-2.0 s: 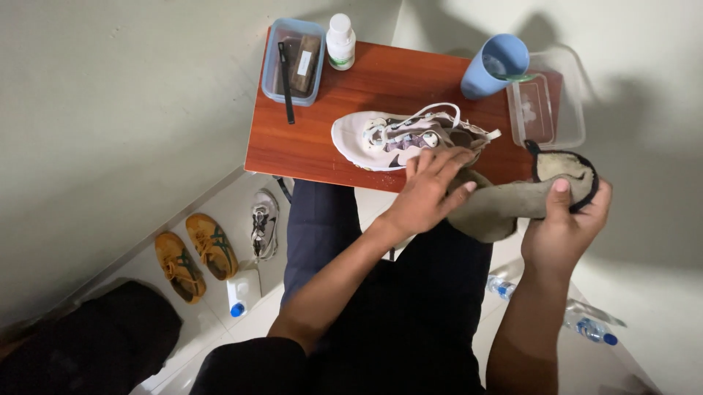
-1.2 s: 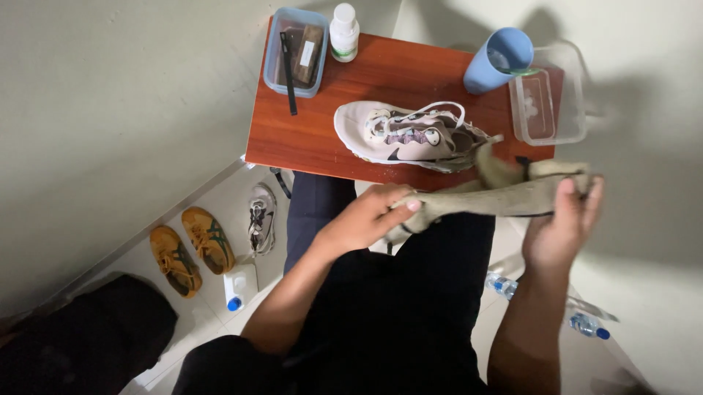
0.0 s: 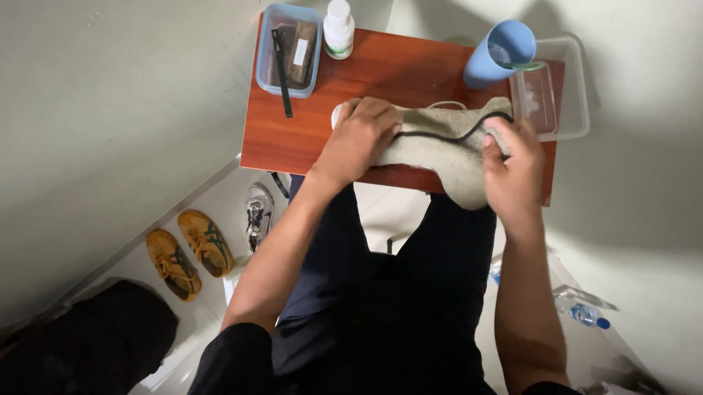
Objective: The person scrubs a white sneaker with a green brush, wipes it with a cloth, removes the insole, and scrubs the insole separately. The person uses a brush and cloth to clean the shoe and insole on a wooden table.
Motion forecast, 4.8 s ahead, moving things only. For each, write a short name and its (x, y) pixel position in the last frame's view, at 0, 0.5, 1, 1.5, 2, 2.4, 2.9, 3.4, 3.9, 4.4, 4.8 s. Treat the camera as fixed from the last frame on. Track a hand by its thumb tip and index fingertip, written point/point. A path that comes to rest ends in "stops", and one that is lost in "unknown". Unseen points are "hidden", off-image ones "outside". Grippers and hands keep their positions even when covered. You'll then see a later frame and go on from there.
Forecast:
gray-green cloth with black trim: (442, 145) (430, 138) (438, 130) (432, 131) (430, 134) (429, 134) (429, 132) (428, 131) (430, 126) (430, 119) (425, 134)
left hand: (397, 128)/(395, 128) (405, 107)/(395, 105) (420, 155)/(413, 112) (410, 169)/(402, 132) (367, 153)/(372, 139) (363, 150)/(362, 138) (358, 150)/(359, 132) (368, 149)/(370, 144) (376, 150)/(377, 145) (390, 149)/(388, 128) (403, 132)/(405, 108)
right hand: (486, 137)/(485, 122) (464, 139)/(474, 110) (404, 179)/(432, 142) (401, 184)/(436, 151) (368, 185)/(393, 151) (350, 182)/(364, 149) (364, 178)/(363, 150) (429, 159)/(429, 153) (391, 162)/(400, 137) (391, 156)/(412, 130) (444, 122)/(443, 98)

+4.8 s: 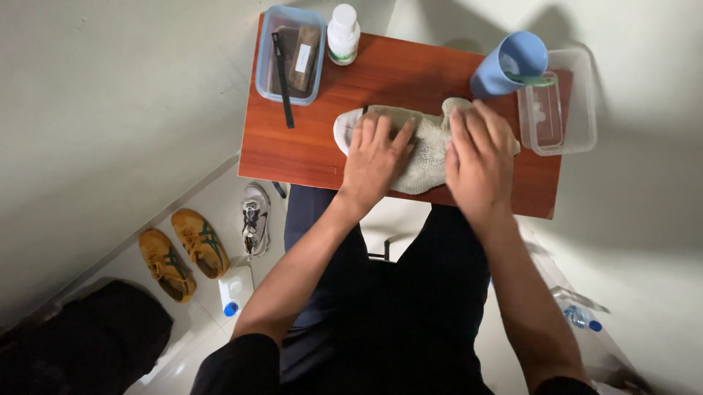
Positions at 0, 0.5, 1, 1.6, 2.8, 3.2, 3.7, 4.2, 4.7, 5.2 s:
gray-green cloth with black trim: (431, 148) (439, 146) (447, 153) (451, 157) (427, 156) (430, 157) (451, 160) (595, 167) (698, 212) (571, 189)
white sneaker: (411, 140) (412, 143) (415, 144) (417, 143) (413, 142) (413, 142) (416, 145) (428, 151) (428, 151) (440, 148)
left hand: (408, 145)/(411, 120) (426, 128)/(435, 118) (422, 141)/(420, 112) (422, 190)/(417, 115) (414, 142)/(421, 116) (419, 136)/(426, 115) (417, 138)/(421, 113) (483, 118)/(488, 96) (620, 226)/(648, 176) (468, 172)/(476, 163)
right hand: (451, 137)/(451, 113) (448, 129)/(442, 118) (459, 161)/(484, 125) (473, 149)/(490, 132) (444, 153)/(443, 132) (446, 129)/(443, 121) (474, 133)/(480, 132) (528, 125)/(521, 108) (584, 200)/(568, 198) (520, 203)/(541, 177)

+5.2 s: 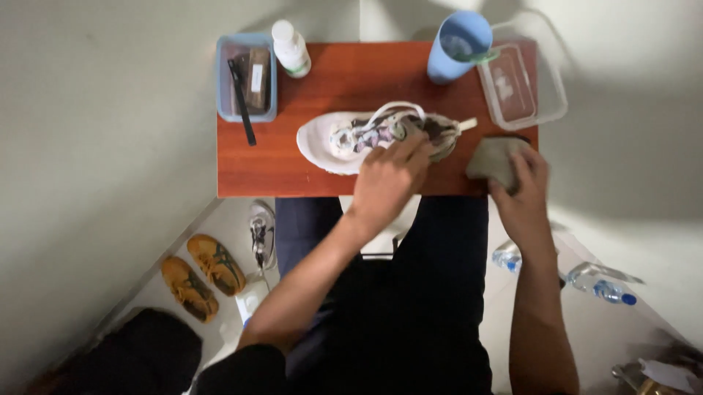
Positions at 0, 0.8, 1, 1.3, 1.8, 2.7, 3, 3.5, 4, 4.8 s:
white sneaker: (379, 140) (371, 137) (370, 138) (368, 141) (381, 129) (378, 141) (368, 146) (348, 159) (370, 143) (384, 142)
left hand: (423, 159)/(430, 149) (413, 184)/(416, 183) (403, 186)/(402, 176) (366, 163)/(340, 130) (386, 157)/(360, 126) (381, 116)/(393, 113) (381, 98)/(378, 74) (422, 131)/(429, 113) (382, 15)/(376, 26) (383, 143)/(363, 140)
right hand: (492, 181)/(510, 151) (410, 137)/(412, 132) (409, 140)/(409, 119) (406, 136)/(400, 125) (378, 139)/(368, 131) (426, 134)/(422, 129) (444, 115)/(443, 98) (441, 97)/(449, 67) (485, 60)/(493, 47) (390, 141)/(398, 148)

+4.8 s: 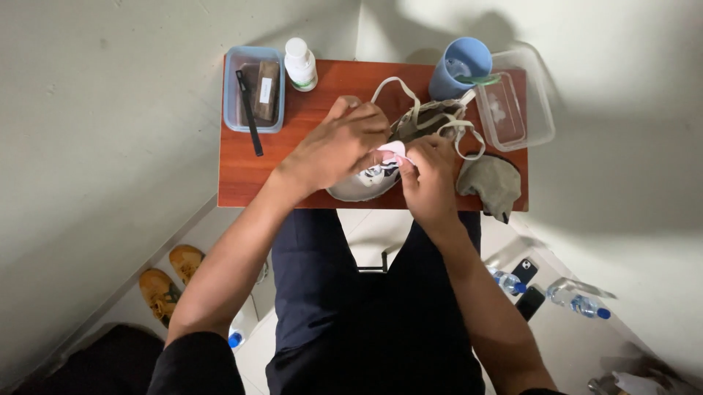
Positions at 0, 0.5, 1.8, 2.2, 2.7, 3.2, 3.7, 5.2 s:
white sneaker: (398, 156) (392, 175) (393, 180) (393, 179) (392, 178) (364, 167) (364, 157) (361, 155)
left hand: (393, 157)/(373, 154) (401, 196)/(376, 190) (386, 169)/(373, 166) (379, 180)/(372, 165) (377, 181)/(370, 184) (335, 165)/(333, 172) (358, 157)/(343, 158) (349, 154)/(330, 138)
right hand: (397, 156)/(404, 162) (395, 179)/(393, 182) (419, 170)/(416, 171) (411, 169)/(421, 172) (415, 172)/(409, 180) (394, 155)/(392, 165) (394, 143)/(400, 145) (383, 135)/(388, 112)

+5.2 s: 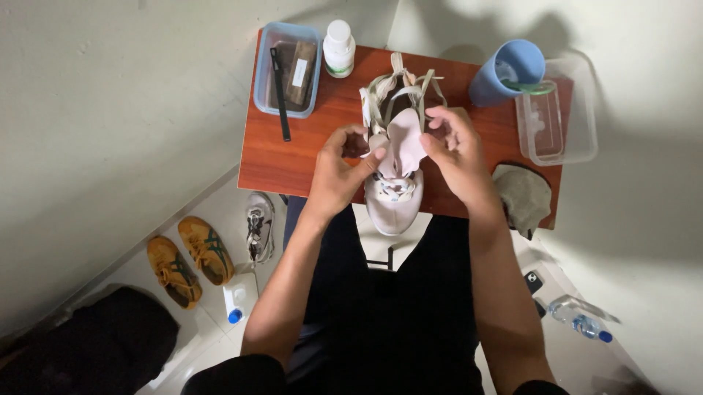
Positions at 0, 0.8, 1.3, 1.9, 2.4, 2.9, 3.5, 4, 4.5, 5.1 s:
green scrub brush: (532, 88) (538, 86) (540, 85) (571, 123) (590, 129) (441, 160) (398, 177) (399, 170) (394, 169) (402, 174)
left hand: (385, 154)/(366, 134) (503, 129)/(503, 102) (502, 135)/(500, 105) (525, 170)/(541, 149) (520, 179)/(538, 160) (391, 184)/(358, 164) (365, 172)/(363, 187) (367, 177)/(357, 186) (367, 173)/(369, 153) (387, 180)/(372, 152)
right hand: (422, 137)/(430, 114) (531, 76)/(541, 70) (554, 113)/(562, 100) (580, 157)/(580, 137) (595, 157)/(585, 145) (457, 176)/(454, 160) (408, 201)/(411, 178) (406, 196)/(411, 173) (400, 204)/(405, 180) (410, 208)/(407, 181)

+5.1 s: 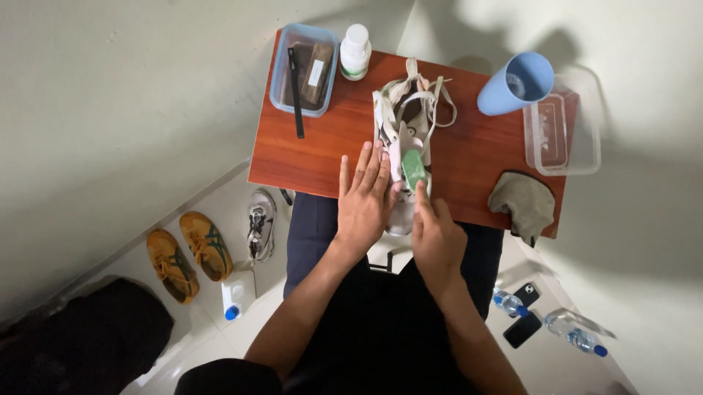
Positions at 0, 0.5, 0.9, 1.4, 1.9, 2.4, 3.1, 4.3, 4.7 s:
green scrub brush: (415, 176) (421, 177) (406, 179) (406, 187) (404, 180) (406, 180) (399, 167) (393, 176) (398, 153)
left hand: (402, 180)/(389, 152) (396, 184)/(387, 156) (389, 184)/(382, 158) (399, 190)/(382, 159) (401, 186)/(381, 156) (401, 187)/(383, 159) (398, 186)/(383, 158) (374, 168)/(353, 153) (372, 166)/(357, 153)
right hand: (422, 210)/(420, 183) (426, 202)/(429, 177) (411, 213)/(412, 187) (418, 214)/(418, 193) (417, 215)/(414, 188) (419, 208)/(411, 182) (410, 186)/(405, 167) (401, 206)/(402, 181) (404, 191)/(404, 159)

